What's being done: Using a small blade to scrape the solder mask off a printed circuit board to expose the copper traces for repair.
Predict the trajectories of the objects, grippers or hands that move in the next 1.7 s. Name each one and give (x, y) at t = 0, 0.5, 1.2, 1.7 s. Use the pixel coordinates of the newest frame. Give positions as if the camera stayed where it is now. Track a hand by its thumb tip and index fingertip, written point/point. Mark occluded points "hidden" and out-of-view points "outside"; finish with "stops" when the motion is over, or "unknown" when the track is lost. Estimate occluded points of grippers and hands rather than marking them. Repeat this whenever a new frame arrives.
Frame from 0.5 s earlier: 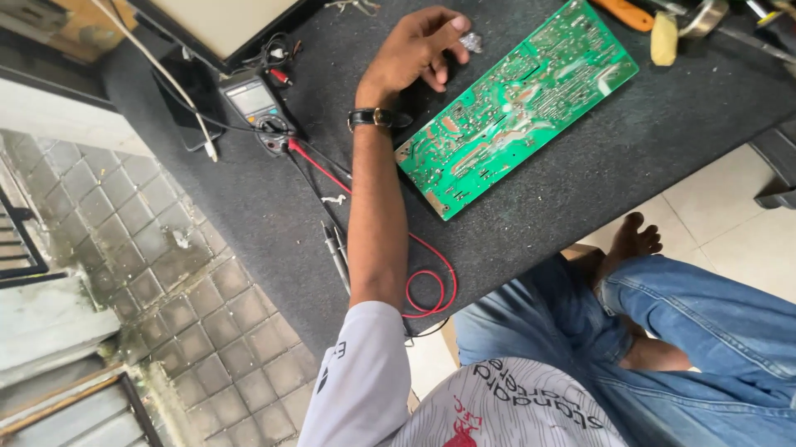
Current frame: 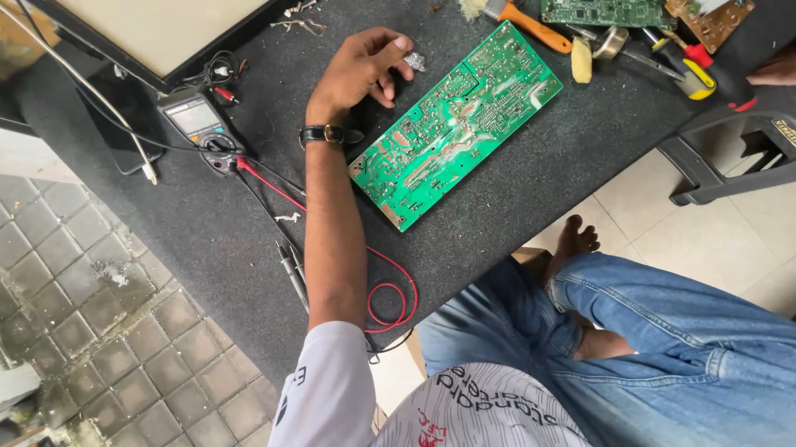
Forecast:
small scraping blade: hidden (673, 70) (520, 182) (540, 185)
left hand: (407, 42)/(412, 52) (408, 44)/(412, 53) (399, 53)/(400, 72) (394, 38)/(401, 48)

